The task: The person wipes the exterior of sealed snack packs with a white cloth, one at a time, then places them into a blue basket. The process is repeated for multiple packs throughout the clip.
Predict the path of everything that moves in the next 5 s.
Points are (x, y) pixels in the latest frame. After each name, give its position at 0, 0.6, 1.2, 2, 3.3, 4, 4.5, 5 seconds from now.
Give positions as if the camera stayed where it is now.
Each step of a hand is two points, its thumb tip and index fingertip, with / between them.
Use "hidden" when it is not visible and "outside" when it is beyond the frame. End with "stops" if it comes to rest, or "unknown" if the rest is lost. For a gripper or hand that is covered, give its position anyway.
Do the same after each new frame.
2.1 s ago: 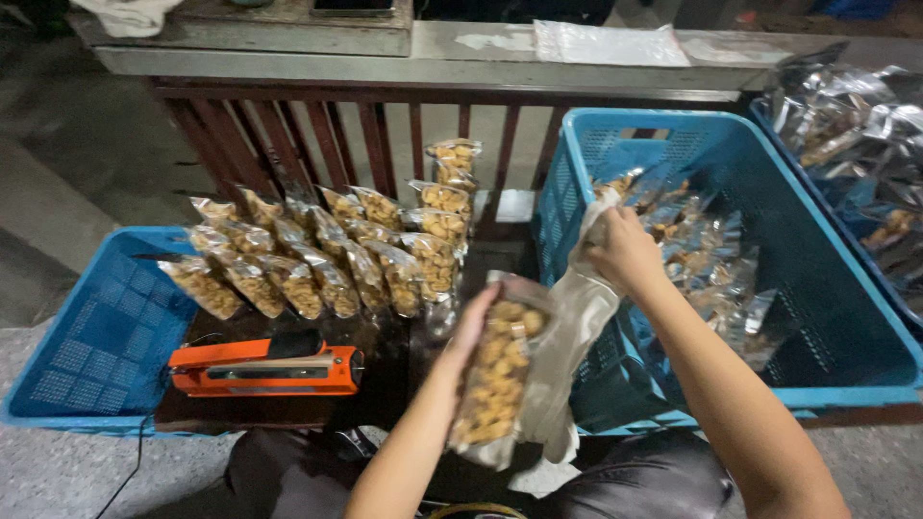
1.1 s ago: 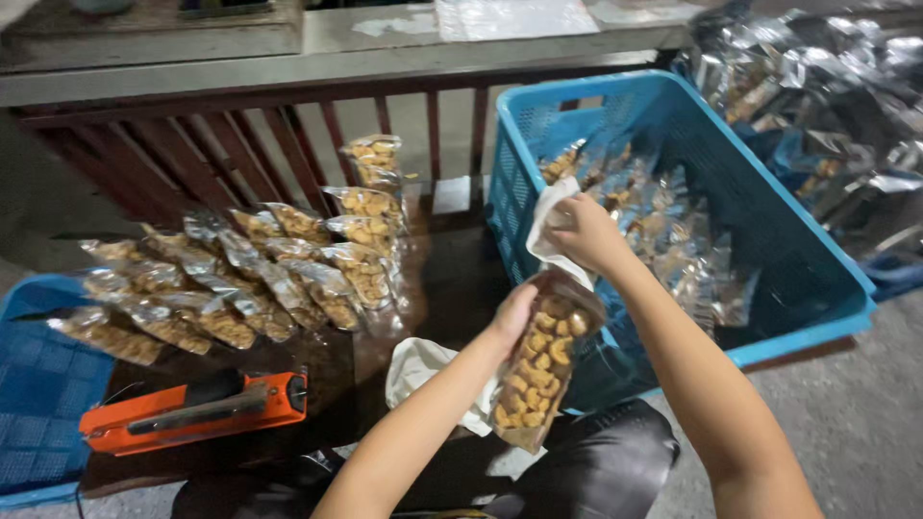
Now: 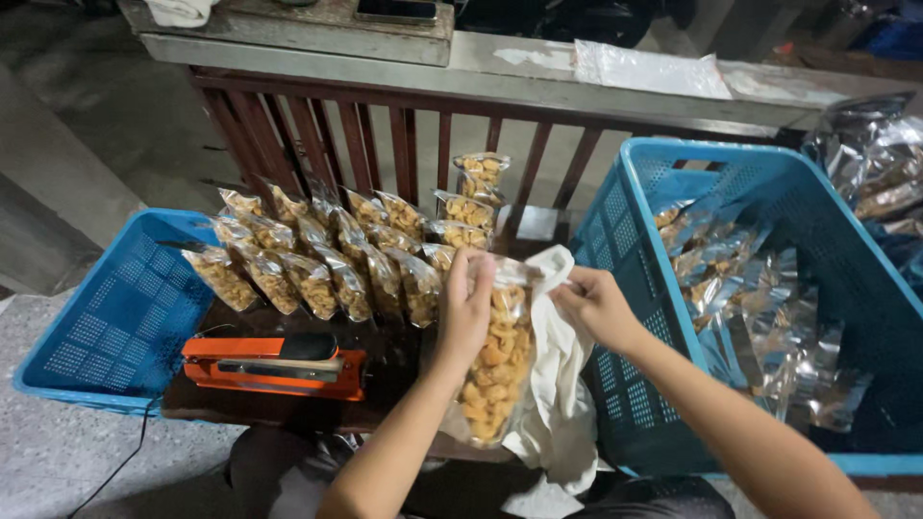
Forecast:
white cloth: (555, 375) (574, 360) (566, 387) (555, 383) (563, 376) (567, 380) (553, 389) (558, 388)
clear and silver snack pack: (493, 353) (517, 348) (520, 367) (495, 364) (499, 341) (516, 324) (530, 335) (535, 322)
left hand: (490, 259)/(494, 267) (514, 260)/(510, 258) (526, 280)/(540, 281) (515, 280)/(517, 290) (495, 257)/(498, 281) (489, 242)/(508, 245) (547, 294)/(540, 286) (541, 295)/(533, 283)
right hand: (552, 290)/(547, 295) (582, 273)/(570, 265) (551, 304)/(550, 278) (548, 325)/(542, 308) (582, 298)/(573, 300) (572, 302)/(559, 284) (573, 301)/(558, 283) (585, 301)/(566, 278)

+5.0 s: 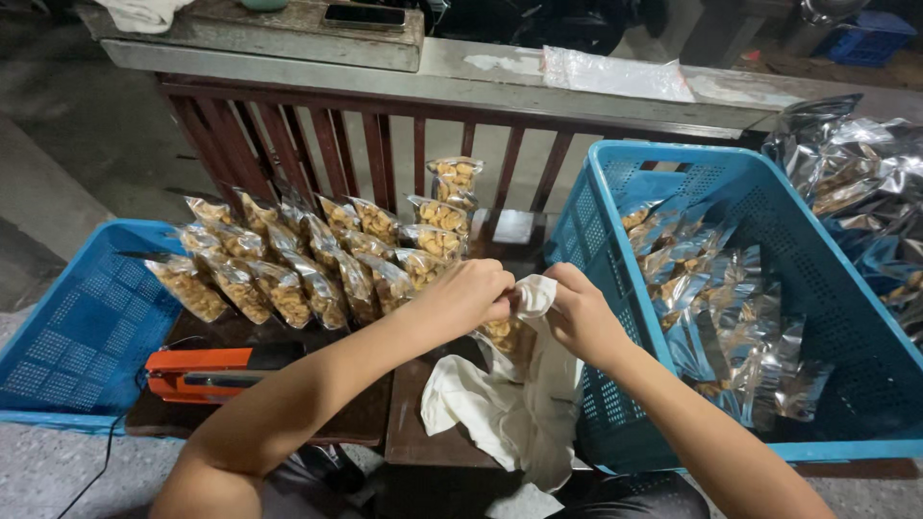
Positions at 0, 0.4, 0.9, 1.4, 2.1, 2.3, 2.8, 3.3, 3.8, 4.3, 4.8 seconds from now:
white cloth: (526, 396) (522, 397) (548, 378) (538, 381) (535, 392) (523, 393) (541, 382) (520, 411) (494, 367) (514, 336) (510, 372)
clear and silver snack pack: (503, 332) (505, 341) (521, 311) (480, 329) (477, 373) (453, 338) (473, 337) (492, 320) (490, 328) (502, 372) (503, 316)
left hand: (508, 305)/(500, 294) (516, 315)/(510, 297) (481, 290)/(472, 283) (503, 272)/(502, 267) (510, 277)/(517, 276) (448, 254)/(468, 244) (468, 244)/(467, 245) (509, 354)/(480, 307) (483, 353)/(508, 330) (506, 345)/(513, 311) (502, 322)/(516, 302)
right hand: (550, 310)/(531, 288) (536, 314)/(527, 300) (581, 289)/(565, 270) (559, 284)/(544, 268) (528, 302)/(528, 300) (529, 312)/(527, 306) (551, 296)/(532, 285) (543, 346)/(536, 331) (482, 376)/(504, 319) (520, 320)/(529, 279) (509, 322)/(519, 294)

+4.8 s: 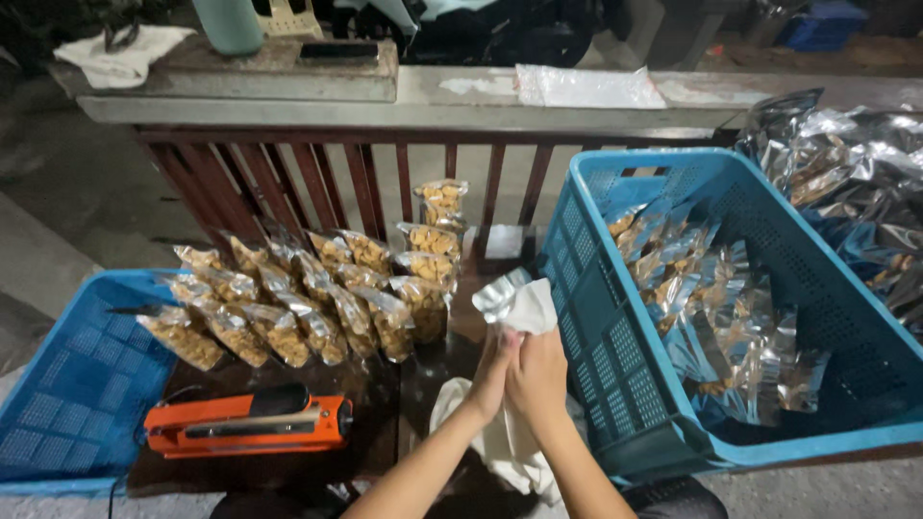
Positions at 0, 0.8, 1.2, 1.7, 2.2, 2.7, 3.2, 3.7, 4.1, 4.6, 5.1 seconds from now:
white cloth: (516, 389) (521, 402) (512, 365) (520, 377) (503, 430) (516, 376) (517, 337) (511, 355) (507, 361) (556, 348) (717, 433)
clear and silver snack pack: (505, 332) (501, 323) (497, 344) (522, 339) (528, 348) (539, 267) (505, 223) (502, 228) (489, 219) (494, 212) (494, 212)
left hand: (504, 338)/(516, 316) (466, 317)/(464, 294) (479, 343)/(495, 314) (516, 353)/(517, 320) (523, 328)/(528, 306) (539, 281)/(547, 238) (509, 226)/(509, 206) (504, 226)/(512, 208) (488, 208)/(494, 194) (554, 174)/(555, 140) (733, 405)/(741, 386)
right hand: (511, 338)/(518, 309) (505, 403)/(514, 375) (487, 342)/(503, 307) (518, 359)/(527, 332) (533, 405)/(547, 371) (538, 290)/(554, 264) (517, 243)/(522, 241) (506, 255)/(498, 255) (494, 273)/(499, 269) (568, 339)/(565, 315) (709, 406)/(720, 379)

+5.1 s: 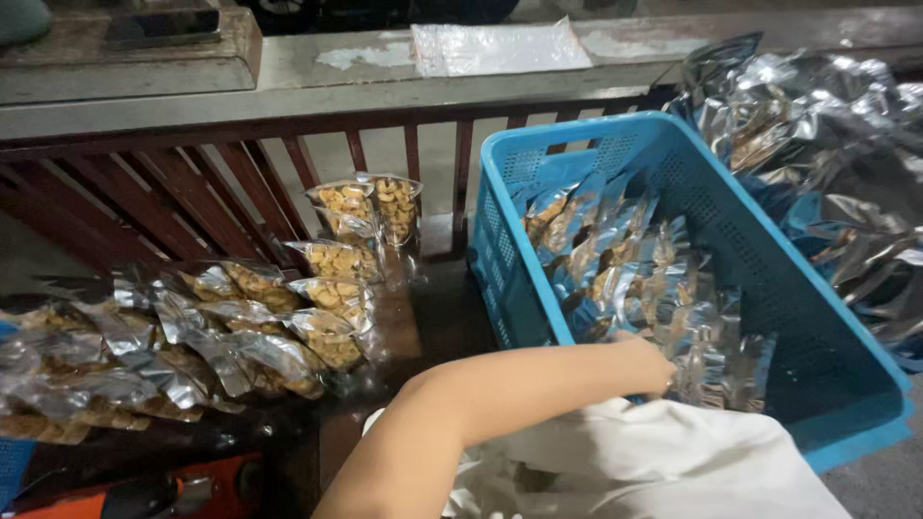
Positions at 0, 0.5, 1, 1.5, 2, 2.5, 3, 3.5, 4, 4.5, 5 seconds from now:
white cloth: (635, 464) (628, 463) (518, 479) outside outside outside outside outside outside outside outside
clear and silver snack pack: hidden (671, 325) (382, 453) outside outside outside outside outside outside outside outside
left hand: (662, 398)/(671, 372) (658, 316)/(683, 293) (371, 356)/(369, 345) (363, 427)/(373, 411) (373, 389)/(369, 387) (356, 417)/(388, 399) (381, 414)/(399, 411) (349, 431)/(380, 411) (335, 411)/(350, 410) (353, 444)/(355, 426) (314, 430)/(323, 427)
right hand: (625, 433)/(637, 395) (724, 450)/(746, 418) (536, 416)/(532, 380) (442, 436)/(438, 418) (433, 465)/(455, 388) (435, 439)/(426, 405) (418, 466)/(403, 438) (387, 490)/(363, 453) (476, 486)/(443, 459) (400, 466)/(412, 434) (415, 502)/(418, 463)

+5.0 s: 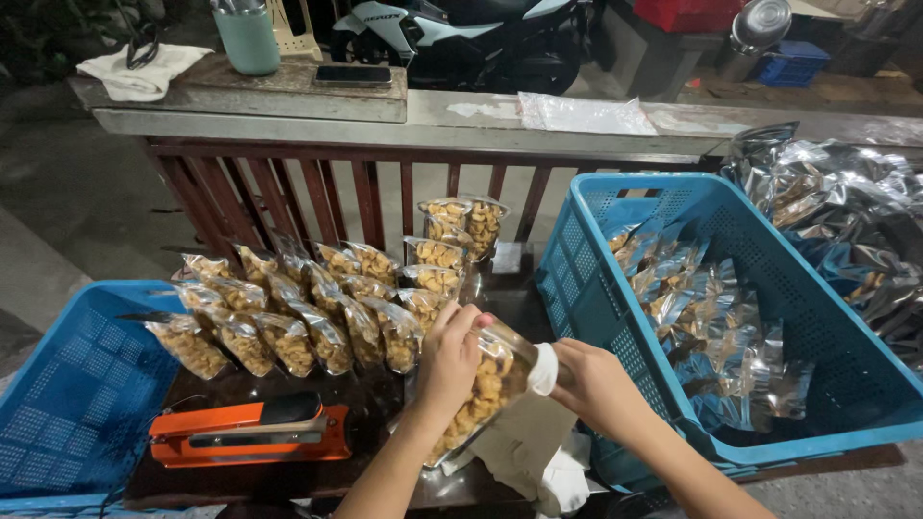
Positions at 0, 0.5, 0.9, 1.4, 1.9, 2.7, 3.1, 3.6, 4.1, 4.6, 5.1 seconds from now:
white cloth: (537, 440) (554, 421) (516, 388) (520, 389) (538, 397) (527, 425) (522, 391) (510, 399) (524, 451) (526, 448) (518, 464)
clear and silver snack pack: (480, 392) (519, 369) (490, 316) (477, 324) (470, 306) (511, 325) (499, 355) (490, 342) (483, 329) (474, 322) (462, 324)
left hand: (477, 323)/(484, 321) (519, 328)/(489, 298) (475, 318)/(513, 318) (448, 333)/(498, 314) (477, 318)/(457, 287) (478, 312)/(469, 286) (475, 346)/(512, 328) (480, 354)/(506, 329) (457, 319)/(489, 305) (448, 325)/(462, 300) (429, 316)/(452, 295)
right hand: (540, 386)/(542, 362) (576, 332)/(565, 327) (513, 394)/(507, 355) (489, 366)/(511, 316) (490, 392)/(505, 354) (537, 416)/(570, 370) (511, 345)/(521, 299) (504, 353)/(529, 307) (525, 406)/(541, 369) (564, 383)/(532, 368) (522, 421)/(520, 404)

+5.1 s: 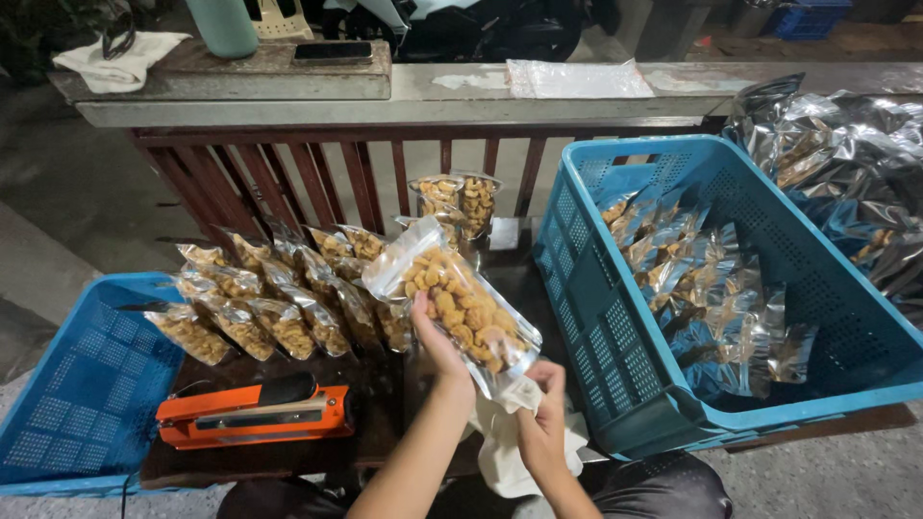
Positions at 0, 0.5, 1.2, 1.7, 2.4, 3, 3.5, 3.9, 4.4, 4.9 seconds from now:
white cloth: (512, 440) (520, 425) (541, 402) (519, 353) (517, 341) (630, 333) (729, 410) (743, 398) (616, 349) (554, 391)
clear and silver snack pack: (459, 306) (452, 306) (551, 307) (511, 223) (486, 221) stops
clear and silver snack pack: hidden hidden hidden hidden hidden hidden hidden (773, 279) (574, 288) (487, 374)
left hand: (417, 298)/(441, 276) (411, 302)/(439, 277) (538, 292)/(542, 253) (503, 198)/(512, 197) (533, 232)/(523, 220) (635, 218)/(633, 219) (771, 371)/(786, 361) (748, 302)/(770, 280) (570, 230)/(582, 222) (485, 289)/(487, 290)
right hand: (515, 398)/(512, 381) (529, 372)/(527, 339) (564, 332)/(571, 284) (509, 230)/(519, 211) (532, 242)/(534, 239) (725, 360)/(697, 328) (813, 408)/(789, 380) (807, 403)/(796, 374) (627, 302)/(623, 267) (540, 311)/(534, 300)

